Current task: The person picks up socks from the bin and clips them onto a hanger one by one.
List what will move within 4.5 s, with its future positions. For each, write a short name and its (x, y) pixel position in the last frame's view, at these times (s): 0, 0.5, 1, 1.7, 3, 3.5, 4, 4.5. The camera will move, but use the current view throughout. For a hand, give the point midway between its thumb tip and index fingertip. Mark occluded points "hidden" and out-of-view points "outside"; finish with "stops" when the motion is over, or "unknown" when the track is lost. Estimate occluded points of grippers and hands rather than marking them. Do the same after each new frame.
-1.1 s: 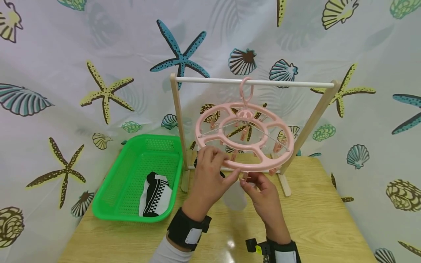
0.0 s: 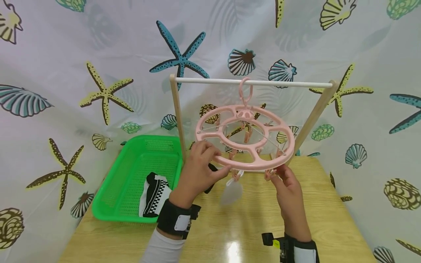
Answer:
left hand: (225, 162) (220, 161) (218, 160) (218, 160) (218, 157) (203, 153) (169, 153) (163, 173)
right hand: (270, 164) (262, 169) (263, 164) (261, 172) (259, 177) stops

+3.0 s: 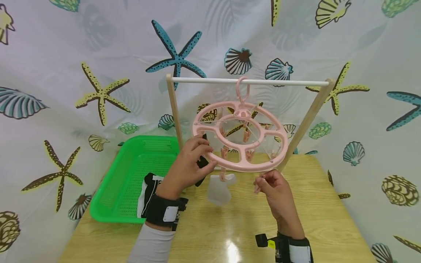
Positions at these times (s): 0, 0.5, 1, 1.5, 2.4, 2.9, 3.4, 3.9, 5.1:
black and white checkered sock: (152, 190) (152, 190) (152, 190) (158, 196) (165, 180) (181, 173) (211, 199) (239, 210) (239, 205)
left hand: (215, 157) (201, 153) (166, 153) (161, 173) (174, 162) (184, 165) (213, 186) (239, 199) (242, 190)
right hand: (257, 176) (254, 177) (254, 178) (255, 178) (252, 178) (252, 177) (251, 177) (250, 177) (247, 176)

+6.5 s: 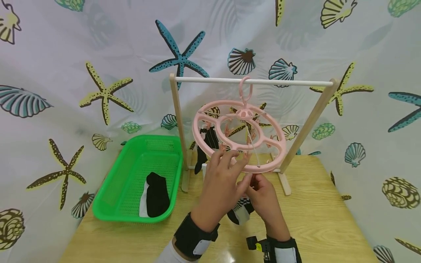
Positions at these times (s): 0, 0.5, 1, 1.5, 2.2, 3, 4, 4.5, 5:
pink round clip hanger: (239, 136) (246, 135) (248, 136) (248, 137) (249, 139) (250, 139) (246, 137) stops
black and white checkered sock: (241, 211) (239, 205) (222, 188) stops
left hand: (249, 165) (247, 164) (242, 164) (236, 164) (229, 163) (227, 165) (203, 146) (165, 156) (158, 173)
right hand: (241, 176) (240, 174) (251, 179) (274, 170) (260, 173) (260, 178) stops

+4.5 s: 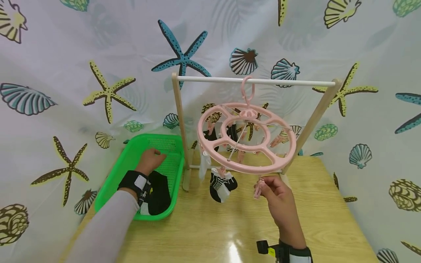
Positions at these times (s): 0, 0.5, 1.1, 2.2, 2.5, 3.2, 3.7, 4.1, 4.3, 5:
black sock: (159, 194) (160, 194) (169, 174) (220, 208) (234, 213) (245, 208) stops
left hand: (167, 155) (159, 172) (169, 159) (221, 195) (235, 200) (242, 194) (241, 193) (237, 190) (236, 188) (241, 170)
right hand: (259, 179) (259, 180) (259, 180) (254, 179) (255, 179) (253, 180) (249, 181) (247, 180) stops

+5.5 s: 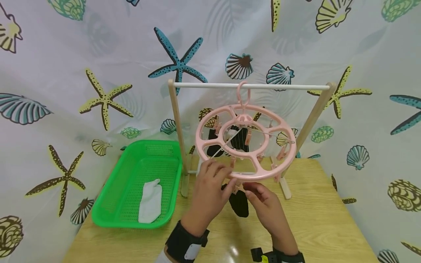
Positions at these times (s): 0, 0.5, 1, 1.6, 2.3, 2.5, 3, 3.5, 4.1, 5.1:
white sock: (150, 202) (150, 202) (150, 202) (150, 202) (150, 202) (150, 202) (150, 202) (150, 202) (154, 202) (177, 177)
left hand: (235, 174) (227, 172) (223, 171) (219, 172) (216, 168) (215, 167) (187, 158) (158, 174) (156, 180) (178, 171)
right hand: (244, 184) (271, 179) (267, 172) (259, 178) (260, 186) (260, 185) (259, 186) (257, 186) stops

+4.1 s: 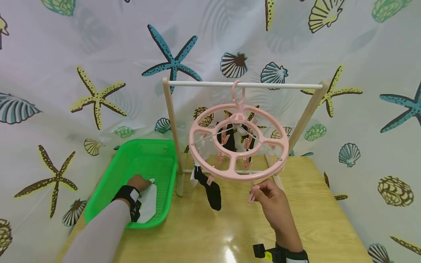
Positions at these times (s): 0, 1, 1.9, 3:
white sock: (148, 202) (168, 176) (225, 207) hidden
left hand: (151, 180) (173, 170) (225, 199) unknown

